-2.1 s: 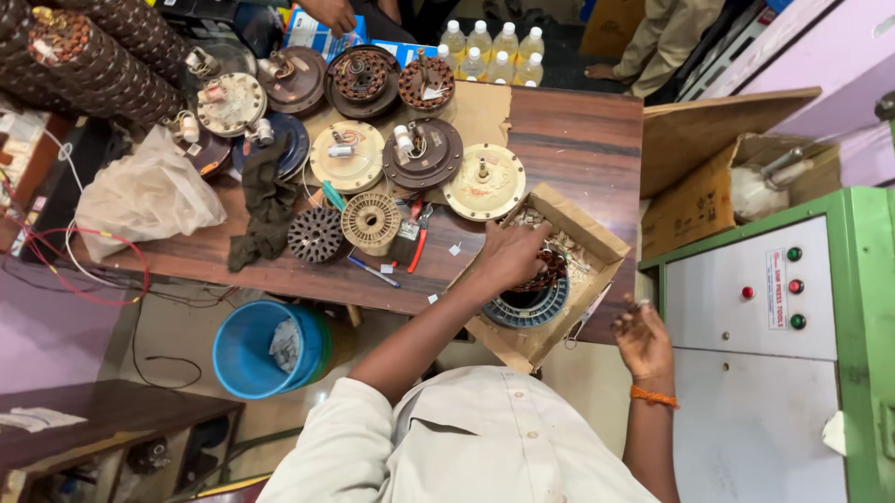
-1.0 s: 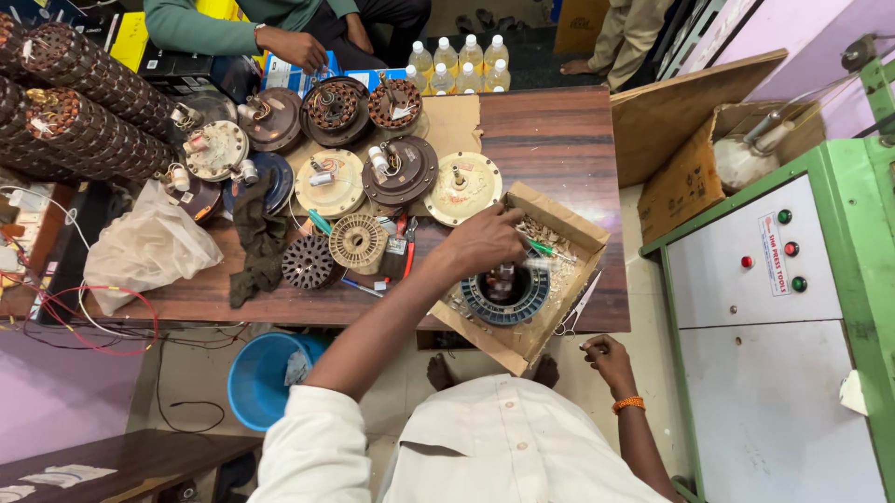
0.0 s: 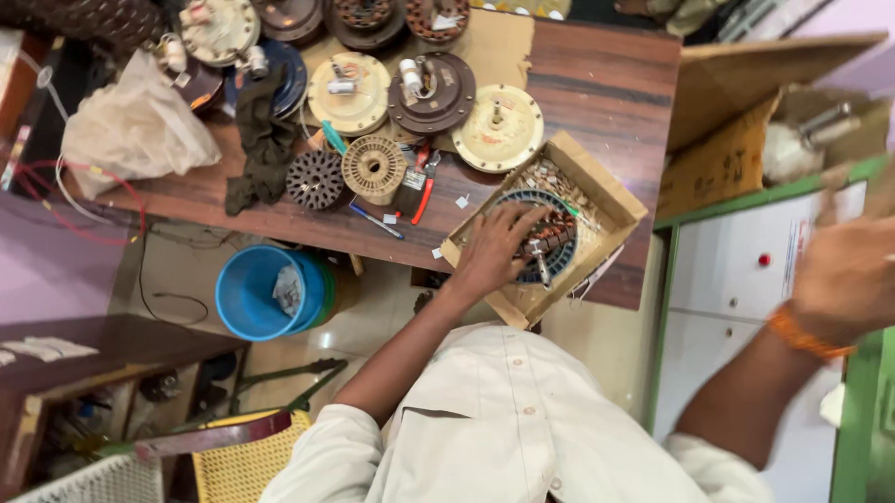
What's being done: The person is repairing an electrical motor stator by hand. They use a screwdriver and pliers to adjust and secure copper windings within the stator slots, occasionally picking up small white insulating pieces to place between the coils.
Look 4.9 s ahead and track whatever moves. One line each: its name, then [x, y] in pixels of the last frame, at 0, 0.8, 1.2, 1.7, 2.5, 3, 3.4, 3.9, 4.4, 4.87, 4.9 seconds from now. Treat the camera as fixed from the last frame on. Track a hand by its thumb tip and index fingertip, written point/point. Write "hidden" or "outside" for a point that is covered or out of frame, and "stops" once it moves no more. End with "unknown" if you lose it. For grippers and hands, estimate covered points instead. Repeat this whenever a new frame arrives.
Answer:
copper-wound motor stator with shaft: [543, 235] [522, 214] [524, 204] [534, 201] [498, 161] [485, 143] [492, 145] [500, 143] [489, 128] stops
small white insulating piece: [648, 260] [560, 244] [545, 239] [661, 234] hidden hidden hidden hidden hidden hidden hidden
left hand: [532, 262]/[546, 210] [514, 229]/[525, 165] [521, 223]/[512, 153] [525, 222]/[539, 168] [503, 153]/[503, 116] [486, 145]/[494, 107] [495, 138]/[505, 105] [496, 145]/[507, 106] [488, 137]/[499, 92] [487, 128]/[497, 95] [488, 129]/[497, 97]

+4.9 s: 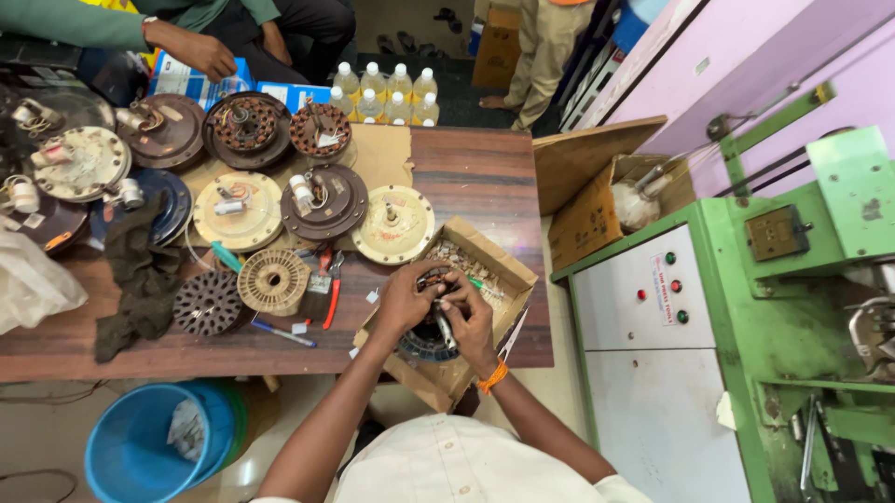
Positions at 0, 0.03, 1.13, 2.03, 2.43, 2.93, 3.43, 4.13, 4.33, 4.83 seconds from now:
copper-wound motor stator with shaft: [436, 286] [437, 286] [459, 297] [463, 301] [457, 291] [449, 293] [447, 303] [443, 305] [438, 304] [431, 304]
green-handled screwdriver: [477, 284] [477, 284] [477, 284] [477, 284] [477, 284] [470, 278] [528, 289] [498, 278] [488, 280] [481, 282]
left hand: [441, 287]/[443, 262] [441, 288]/[443, 263] [461, 301]/[465, 278] [461, 318]/[466, 277] [457, 300]/[460, 271] [451, 297]/[449, 267] [448, 306]/[446, 277] [449, 316]/[442, 287] [446, 315]/[440, 288] [437, 308]/[432, 281]
right hand: [442, 302]/[443, 292] [442, 305]/[445, 287] [459, 321]/[467, 322] [519, 242]/[517, 238] [498, 280]/[494, 274] [481, 279]/[477, 261] [517, 294]/[513, 288] [477, 292]/[480, 281] [459, 292]/[460, 287] [454, 296]/[457, 287]

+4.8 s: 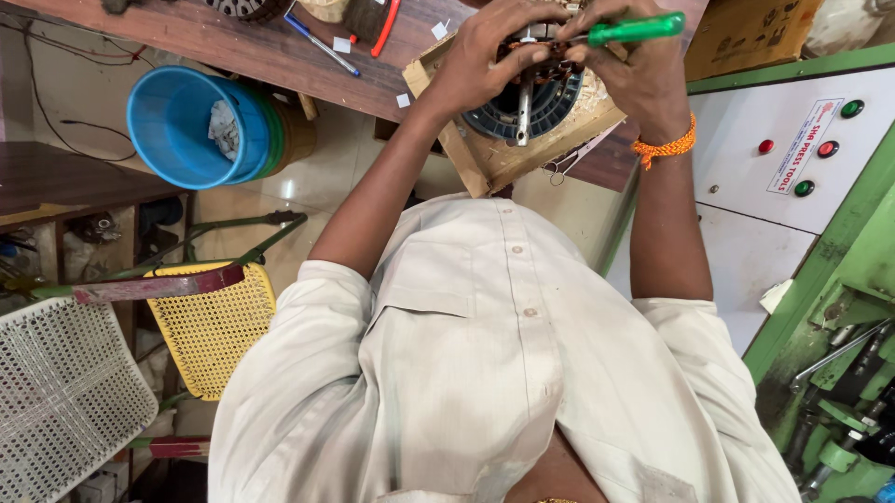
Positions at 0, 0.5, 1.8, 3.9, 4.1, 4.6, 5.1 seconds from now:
copper-wound motor stator with shaft: [537, 45] [541, 42] [540, 63] [581, 77] [567, 52] [567, 42] [572, 28]
green-handled screwdriver: [618, 31] [624, 17] [640, 69] [668, 97] stops
small white insulating piece: hidden hidden hidden hidden [596, 90] [569, 79] [589, 55]
left hand: [543, 53]/[552, 10] [550, 49]/[555, 4] [544, 77]/[555, 28] [567, 105]/[577, 55] [561, 69]/[564, 29] [571, 57]/[588, 0] [578, 39]/outside
right hand: [574, 39]/[586, 26] [576, 23]/[589, 8] [593, 60]/[614, 53] unknown

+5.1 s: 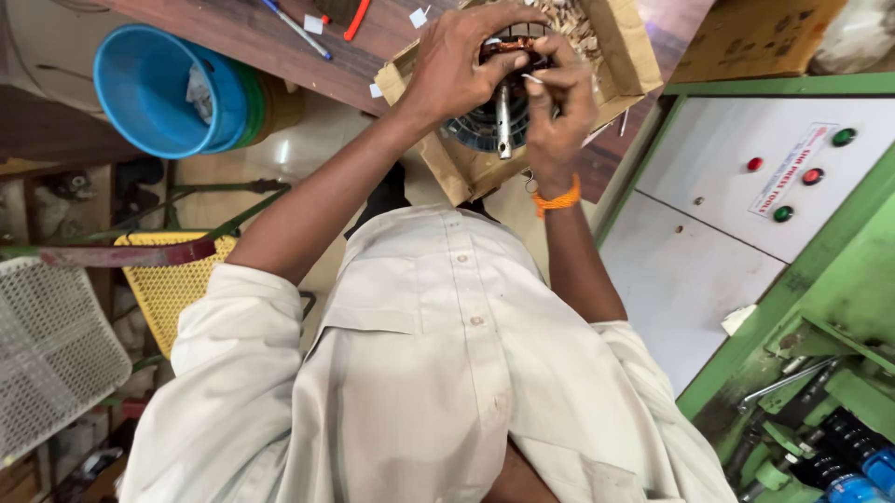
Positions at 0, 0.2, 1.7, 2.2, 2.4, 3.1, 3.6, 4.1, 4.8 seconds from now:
copper-wound motor stator with shaft: [515, 49] [514, 58] [499, 38] [489, 28] [488, 30] [486, 33] [484, 36] [481, 26] [491, 9]
small white insulating piece: [531, 78] [559, 54] [506, 36] [495, 30] [497, 30] [482, 41] [466, 43] [458, 26] outside
left hand: [520, 62]/[537, 16] [518, 68]/[533, 22] [510, 52]/[504, 16] [498, 38]/[489, 33] [499, 50]/[502, 14] [500, 60]/[515, 5] [501, 56]/[516, 7] [502, 44]/[515, 3] [467, 21]/outside
right hand: [533, 79]/[544, 78] [559, 60]/[568, 59] [519, 37]/[523, 37] [507, 29]/[513, 28] [509, 33]/[517, 28] [496, 49]/[495, 43] [483, 57]/[470, 42] [475, 44]/[458, 30] [472, 5]/outside

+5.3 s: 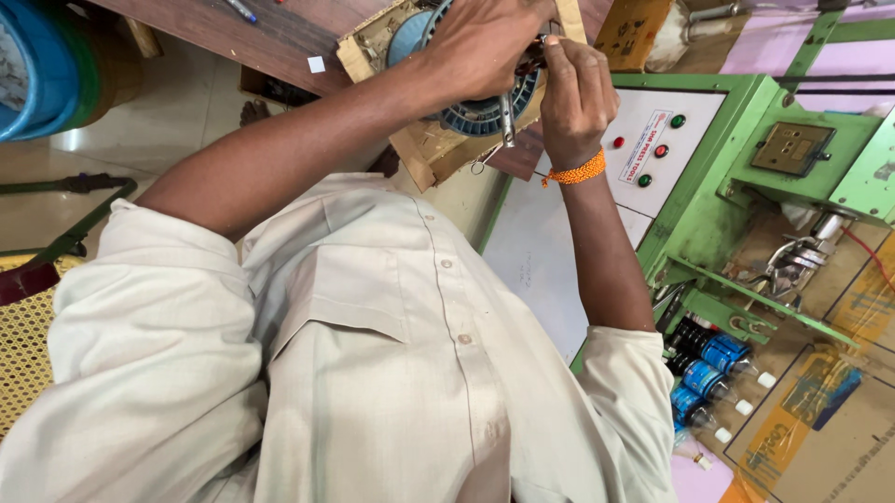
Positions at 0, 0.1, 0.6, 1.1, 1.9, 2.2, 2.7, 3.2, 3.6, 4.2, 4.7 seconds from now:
copper-wound motor stator with shaft: [534, 42] [534, 41] [532, 53] [508, 93] [520, 93] [523, 84] [520, 81] [520, 98] [520, 82] [501, 84] [484, 109]
small white insulating piece: [544, 38] [545, 38] [545, 53] [515, 111] [520, 115] [523, 108] [526, 107] [523, 112] [530, 85] hidden hidden
left hand: [508, 50]/[546, 12] [504, 50]/[540, 15] [512, 58]/[541, 30] [505, 122]/[520, 66] [519, 120]/[512, 77] [522, 111]/[511, 70] [524, 112]/[513, 72] [515, 119]/[515, 82] [515, 102]/[524, 67] [496, 95]/[512, 63] [479, 139]/[496, 99]
right hand: [554, 42]/[556, 33] [555, 42]/[555, 34] [546, 57]/[556, 50] [507, 117]/[536, 82] [521, 114]/[541, 84] [526, 108]/[543, 78] [534, 108]/[546, 72] [528, 123]/[549, 89] [528, 122]/[531, 99] [510, 123]/[512, 95] [494, 154]/[518, 129]

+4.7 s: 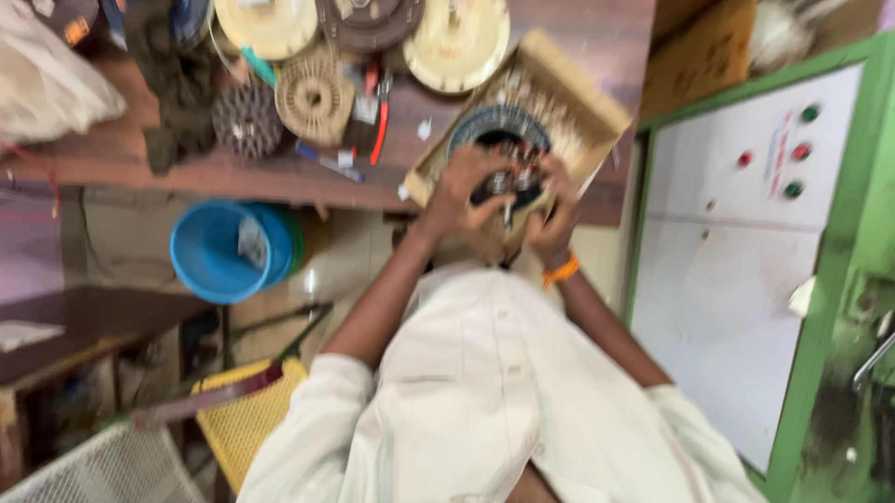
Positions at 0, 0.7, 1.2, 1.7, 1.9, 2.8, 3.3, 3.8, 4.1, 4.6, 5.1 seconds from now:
copper-wound motor stator with shaft: [512, 173] [513, 172] [515, 171] [522, 170] [515, 171] [498, 167] [495, 171] [493, 174] [501, 173] [510, 169] [514, 166]
green-handled screwdriver: [622, 157] [622, 157] [622, 157] hidden hidden [587, 190] [559, 200] [554, 186] [596, 179] [581, 204] [577, 213]
left hand: [512, 199]/[512, 162] [514, 174]/[513, 161] [501, 182]/[509, 160] [522, 201]/[516, 150] [517, 207]/[510, 159] [500, 194]/[499, 157] [504, 199]/[504, 161] [504, 198]/[505, 165] [510, 202]/[505, 158] [517, 193]/[515, 157] [525, 187]/[517, 155]
right hand: [546, 208]/[549, 180] [600, 179]/[594, 177] unknown

